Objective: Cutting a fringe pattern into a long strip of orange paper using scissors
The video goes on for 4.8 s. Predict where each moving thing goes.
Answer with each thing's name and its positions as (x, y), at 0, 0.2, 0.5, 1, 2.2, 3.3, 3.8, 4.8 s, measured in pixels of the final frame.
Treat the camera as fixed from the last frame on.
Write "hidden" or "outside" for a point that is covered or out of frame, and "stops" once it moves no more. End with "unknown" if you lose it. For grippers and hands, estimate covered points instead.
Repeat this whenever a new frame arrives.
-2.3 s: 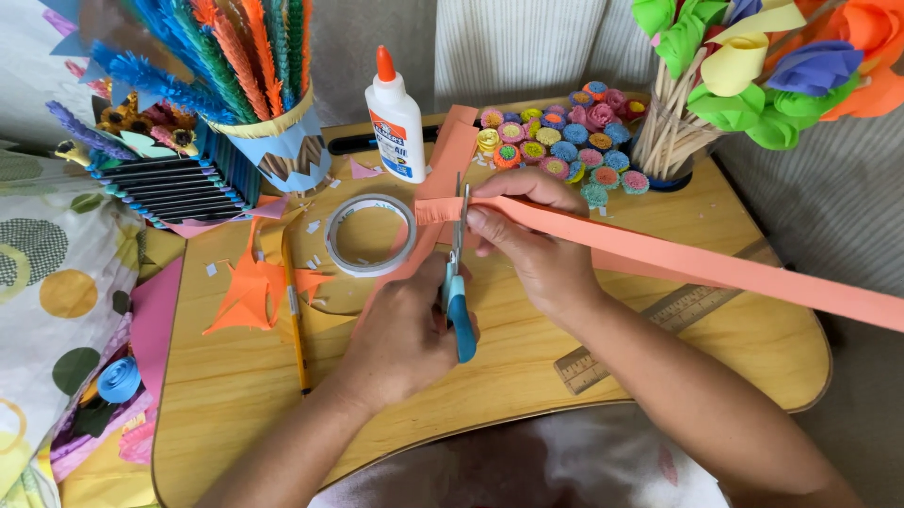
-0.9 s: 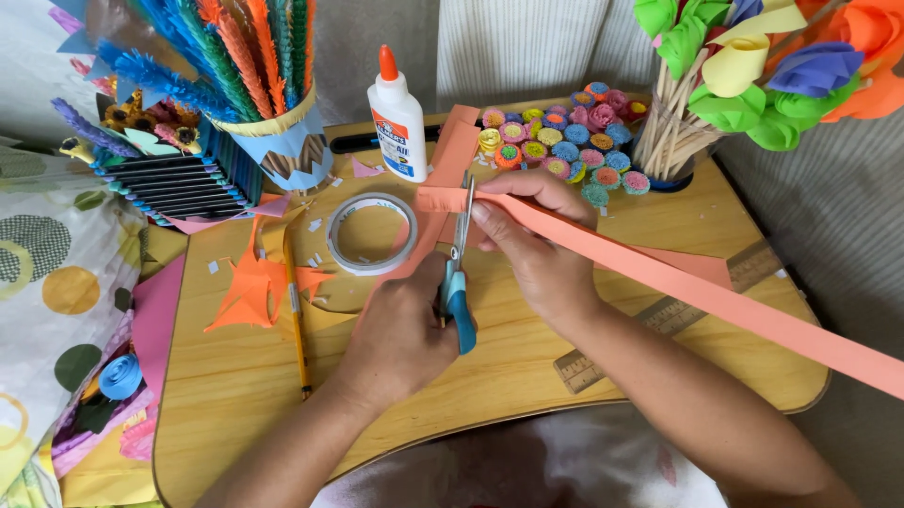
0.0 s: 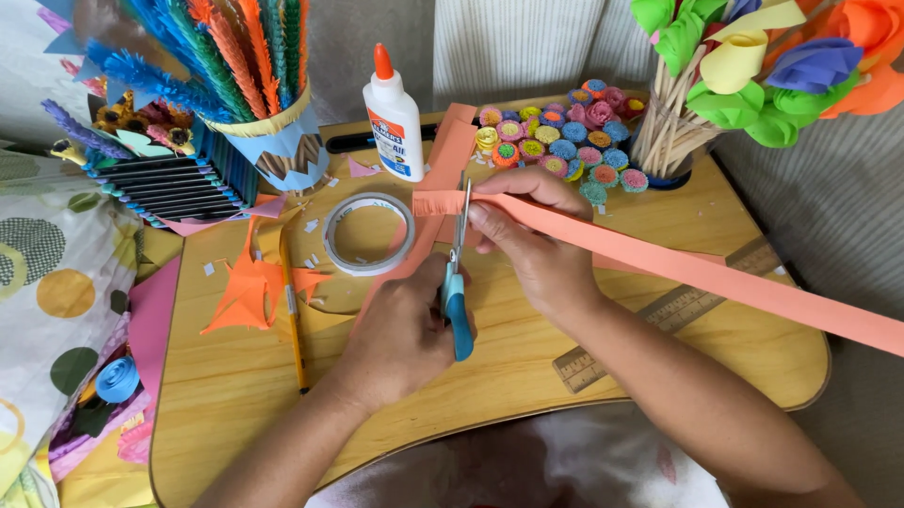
long orange paper strip: (657, 261) (657, 272) (654, 254) (656, 258) (647, 255) (640, 255) stops

